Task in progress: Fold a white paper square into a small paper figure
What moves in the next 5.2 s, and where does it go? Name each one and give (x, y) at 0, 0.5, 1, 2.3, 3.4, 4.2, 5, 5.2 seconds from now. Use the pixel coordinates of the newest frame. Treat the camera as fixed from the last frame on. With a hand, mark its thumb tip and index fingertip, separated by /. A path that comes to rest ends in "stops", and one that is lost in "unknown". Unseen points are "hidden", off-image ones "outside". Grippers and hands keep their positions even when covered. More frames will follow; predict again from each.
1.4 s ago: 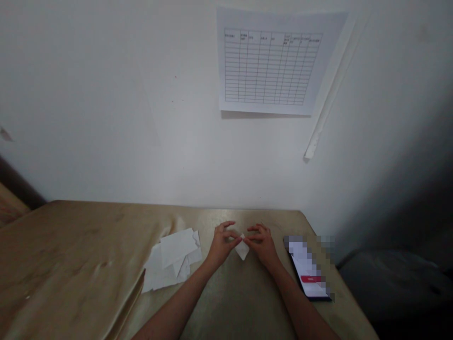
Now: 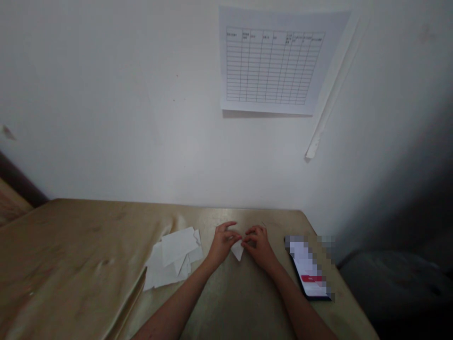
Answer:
left hand: (240, 236)/(242, 237) (235, 229)/(239, 226) (237, 245)/(239, 241) (240, 247)/(237, 245) (238, 244)/(237, 244) (238, 246)/(240, 245) (241, 262)/(238, 244) (242, 261)/(239, 245)

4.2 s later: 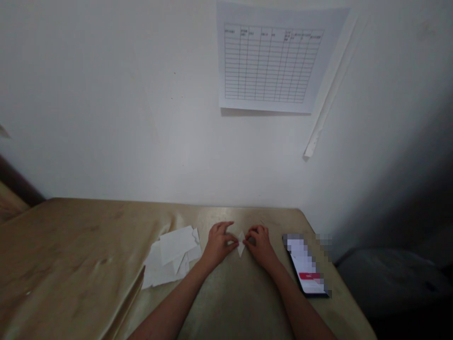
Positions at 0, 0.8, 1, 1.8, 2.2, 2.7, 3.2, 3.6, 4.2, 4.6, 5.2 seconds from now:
left hand: (237, 245)/(238, 244) (239, 261)/(237, 242) (241, 260)/(238, 244) (238, 245)/(237, 240) (236, 241)/(235, 240) (234, 237)/(234, 236) (237, 251)/(242, 239) (238, 249)/(242, 236) (240, 248)/(241, 232) (241, 248)/(241, 231) (231, 239)/(232, 236)

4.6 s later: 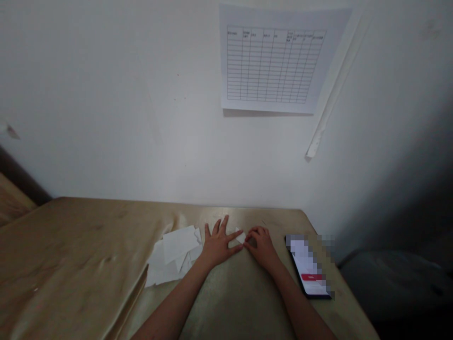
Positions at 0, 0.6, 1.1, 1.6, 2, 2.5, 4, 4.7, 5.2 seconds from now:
left hand: (242, 248)/(243, 231) (233, 239)/(234, 236) (237, 245)/(236, 242) (237, 242)/(237, 238) (236, 242)/(237, 239) (233, 241)/(235, 240) (245, 249)/(247, 235) (247, 246)/(242, 230) (247, 246)/(240, 227)
right hand: (246, 244)/(246, 241) (250, 244)/(244, 240) (245, 242)/(241, 241) (243, 242)/(242, 241) (244, 242)/(242, 241) (246, 243)/(242, 241) (255, 242)/(251, 239) stops

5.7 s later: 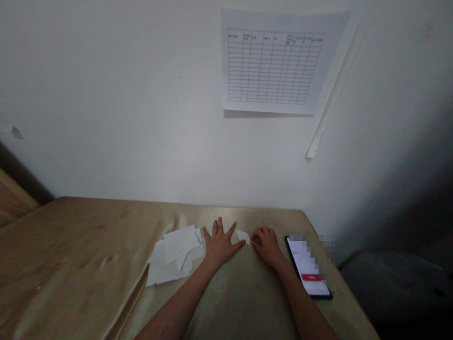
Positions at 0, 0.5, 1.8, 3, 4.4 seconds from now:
left hand: (244, 241)/(235, 222) (244, 248)/(245, 232) (244, 244)/(238, 226) (245, 248)/(247, 233) (236, 235)/(235, 227)

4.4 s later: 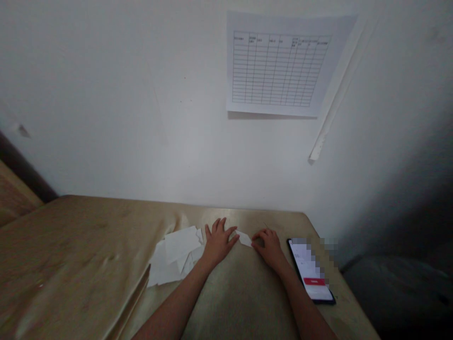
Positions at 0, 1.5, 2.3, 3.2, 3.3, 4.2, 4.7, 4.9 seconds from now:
left hand: (237, 236)/(237, 228) (235, 233)/(237, 228) (241, 241)/(241, 227) (241, 243)/(242, 241) (241, 244)/(242, 242) (244, 243)/(242, 242) (240, 249)/(243, 242) (240, 249)/(243, 242)

